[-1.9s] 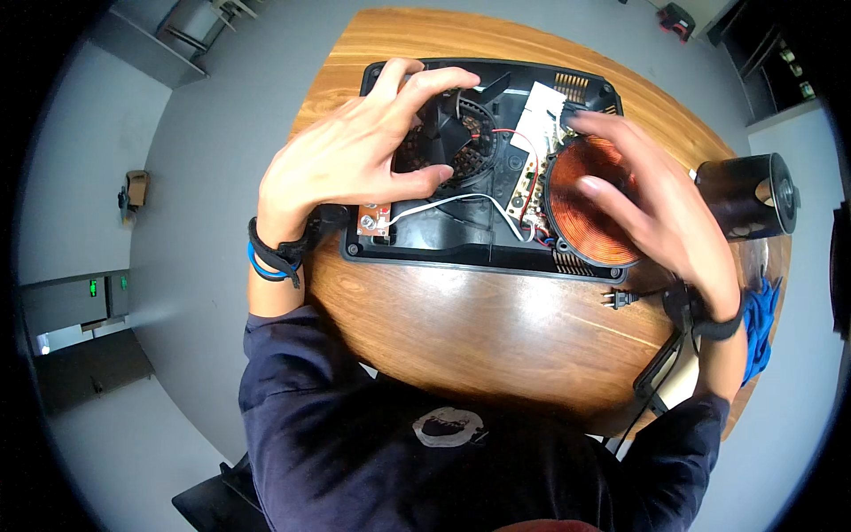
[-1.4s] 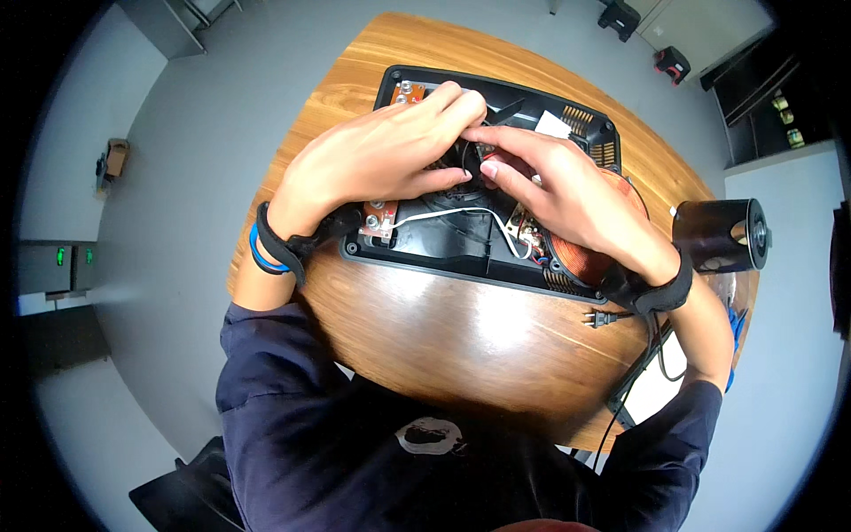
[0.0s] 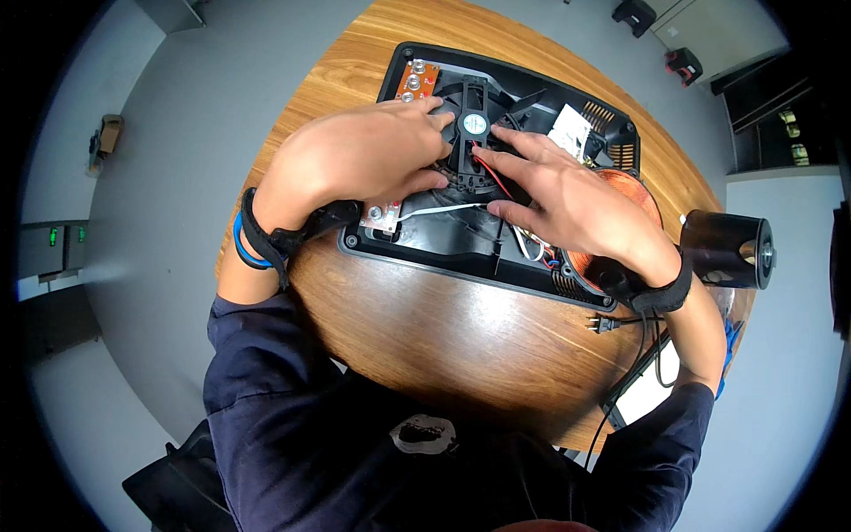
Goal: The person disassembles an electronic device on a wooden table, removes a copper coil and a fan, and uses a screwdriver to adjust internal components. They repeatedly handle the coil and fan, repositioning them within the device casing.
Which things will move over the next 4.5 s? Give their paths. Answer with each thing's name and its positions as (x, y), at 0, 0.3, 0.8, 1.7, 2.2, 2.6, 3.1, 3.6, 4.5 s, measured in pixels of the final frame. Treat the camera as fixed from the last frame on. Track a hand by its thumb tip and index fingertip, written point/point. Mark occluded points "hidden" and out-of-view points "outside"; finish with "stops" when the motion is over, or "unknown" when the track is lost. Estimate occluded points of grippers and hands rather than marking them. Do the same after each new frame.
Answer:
stars-and-stripes screwdriver: hidden hidden hidden hidden hidden hidden (672, 262) (675, 270) (673, 287)
left hand: (430, 179)/(438, 149) (433, 176)/(443, 139) (433, 175)/(456, 138) (418, 169)/(445, 152) (419, 170)/(445, 155) (426, 178)/(446, 151) (416, 164)/(427, 141) (373, 164)/(411, 96) (363, 174)/(416, 86)
right hand: (498, 208)/(480, 147) (503, 212)/(484, 153) (503, 204)/(489, 153) (502, 205)/(480, 161) (499, 210)/(479, 162) (615, 236)/(608, 197) (656, 293)/(659, 270) (655, 295)/(658, 276) (667, 270)/(671, 241)

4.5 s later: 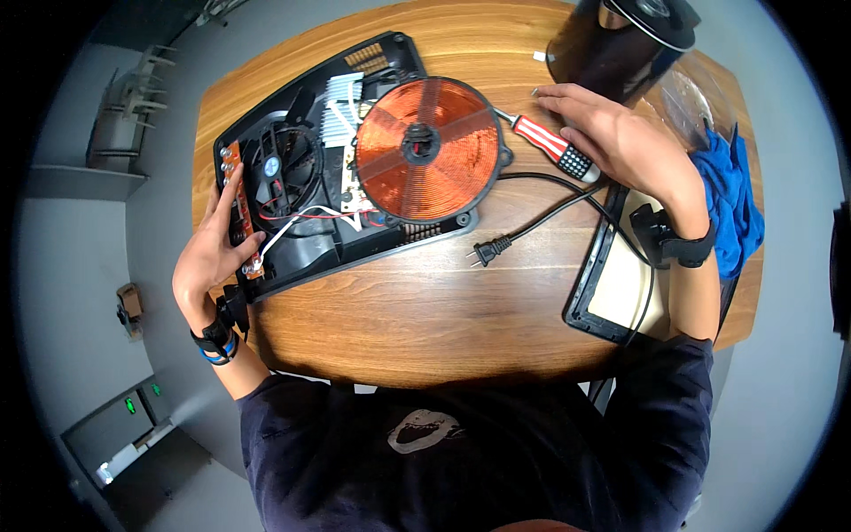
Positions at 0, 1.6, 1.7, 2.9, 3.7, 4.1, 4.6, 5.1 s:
stars-and-stripes screwdriver: (543, 138) (543, 138) (543, 138) (543, 138) (543, 138) (543, 138) (562, 103) (479, 148)
small metal screw: hidden hidden hidden hidden (400, 190) (383, 187) (363, 185) (346, 183)
left hand: (256, 238)/(240, 162) (287, 254)/(294, 206) (287, 254)/(294, 206) (280, 243)/(286, 212) (389, 201)/(384, 189) (317, 199)/(308, 196) (329, 186)/(321, 181) (338, 193)/(330, 184)
right hand: (566, 127)/(544, 95) (422, 114)/(417, 100) (419, 111)/(415, 98) (470, 76)/(468, 62) (413, 204)/(413, 177) (562, 117)/(559, 92) (589, 123)/(585, 100) (523, 166)/(514, 135)

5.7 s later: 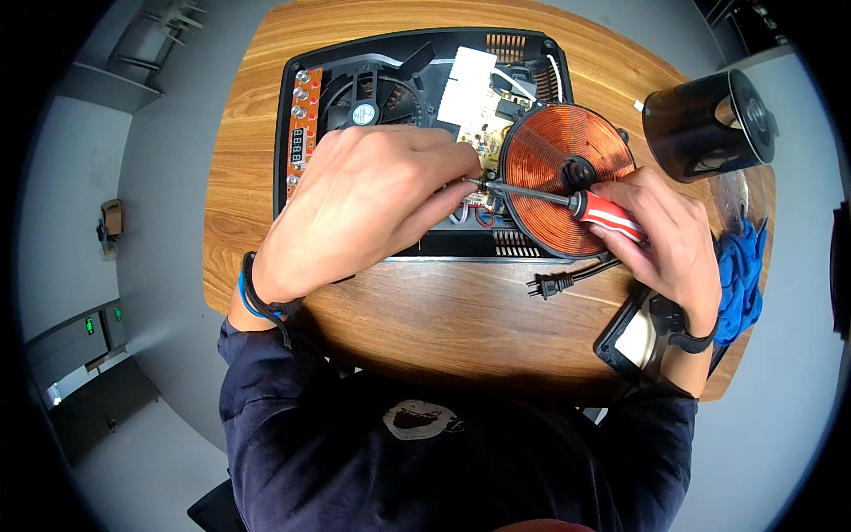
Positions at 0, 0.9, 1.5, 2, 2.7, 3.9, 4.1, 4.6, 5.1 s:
stars-and-stripes screwdriver: (594, 209) (592, 207) (590, 210) (590, 211) (590, 212) (583, 219) (583, 222) (598, 190) (468, 134)
small metal screw: (475, 181) (477, 181) (475, 185) (472, 189) (472, 189) (473, 190) (460, 193) (501, 151) (397, 152)
left hand: (463, 188)/(460, 170) (464, 189)/(456, 172) (461, 193)/(456, 175) (457, 197)/(453, 180) (458, 195)/(453, 180) (459, 200)/(453, 181) (451, 202)/(453, 176) (343, 182)/(356, 152) (333, 217)/(372, 172)
right hand: (601, 231)/(605, 193) (601, 229)/(604, 191) (594, 231)/(600, 195) (593, 233)/(600, 198) (597, 232)/(600, 195) (588, 242)/(589, 199) (588, 246)/(589, 200) (614, 215)/(615, 177) (540, 156)/(518, 112)

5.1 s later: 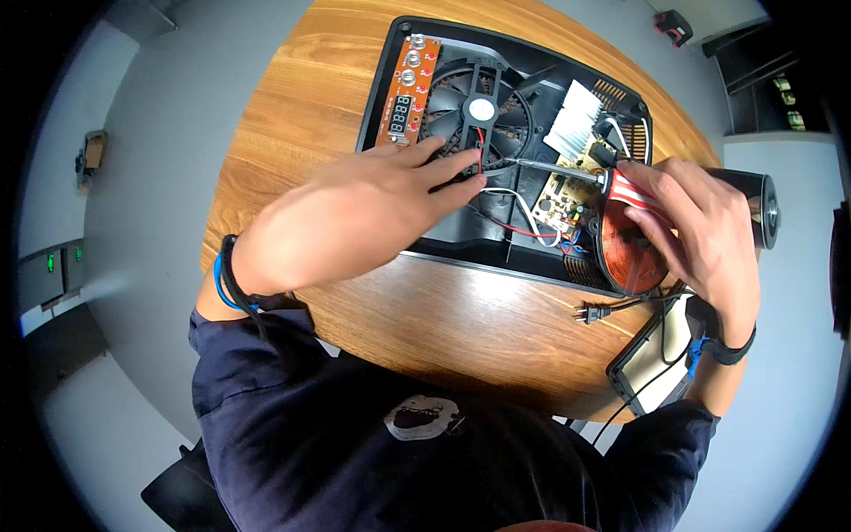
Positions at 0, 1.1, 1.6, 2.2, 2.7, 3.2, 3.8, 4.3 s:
stars-and-stripes screwdriver: (624, 188) (555, 160) (540, 164) (548, 135) (536, 126) stops
small metal screw: (505, 160) (472, 169) (470, 170) (456, 168) hidden hidden hidden hidden
left hand: (410, 205)/(470, 170) (418, 218)/(480, 175) (414, 220)/(482, 177) (388, 197)/(431, 119) (392, 210)/(434, 137) (385, 215)/(435, 139) (390, 211)/(460, 140) (394, 200)/(466, 143)
right hand: (637, 211)/(636, 172) (611, 170)/(565, 140) (600, 181)/(569, 151) (584, 158)/(569, 86) (576, 140)/(569, 89) (569, 149)/(559, 93) (574, 150)/(558, 103) (568, 159)/(565, 88)

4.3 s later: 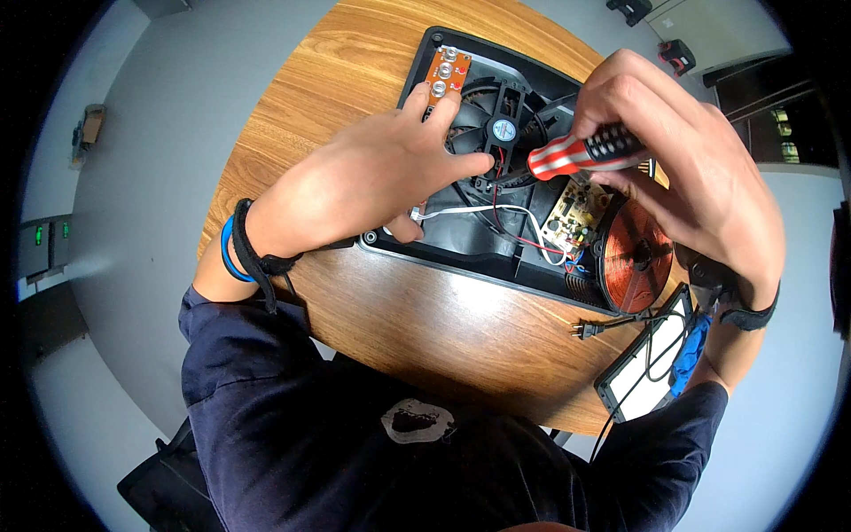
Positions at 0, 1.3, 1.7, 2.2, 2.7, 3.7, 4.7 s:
stars-and-stripes screwdriver: (564, 156) (567, 166) (565, 166) (569, 156) (570, 148) (558, 166) (580, 164)
left hand: (405, 207)/(484, 158) (398, 219)/(479, 158) (400, 220)/(480, 159) (404, 223)/(481, 159) (403, 230)/(481, 161) (404, 226)/(482, 156) (406, 222)/(484, 158)
right hand: (588, 185)/(595, 120) (603, 190)/(594, 141) (612, 183)/(595, 141) (593, 175)/(604, 118) (583, 176)/(598, 113) (582, 210)/(580, 131) (632, 194)/(628, 163)

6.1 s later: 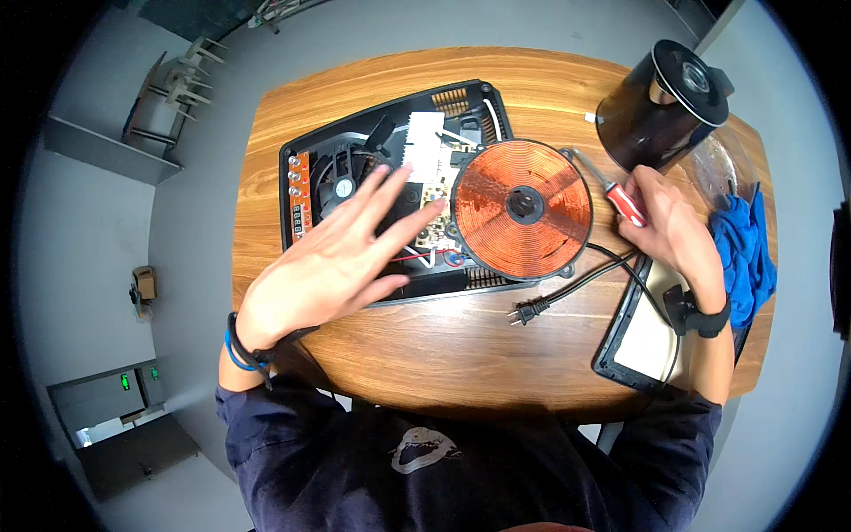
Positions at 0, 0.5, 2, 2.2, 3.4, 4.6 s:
round copper coil: (523, 207) (528, 209) (533, 214) (546, 214) (550, 237) (546, 238)
stars-and-stripes screwdriver: (621, 199) (606, 181) hidden hidden (552, 160) (552, 160)
circuit board with heat sink: (431, 180) (431, 180) (431, 180) (445, 180) stops
left hand: (396, 281)/(436, 203) (499, 274)/(563, 190) (438, 275)/(452, 194) (420, 288)/(428, 226) (391, 261)/(416, 244) (402, 263)/(414, 226)
right hand: (628, 221)/(637, 195) (610, 191)/(613, 172) (578, 195)/(561, 160) (588, 191)/(570, 143) (597, 235)/(576, 161) (601, 257)/(567, 173)

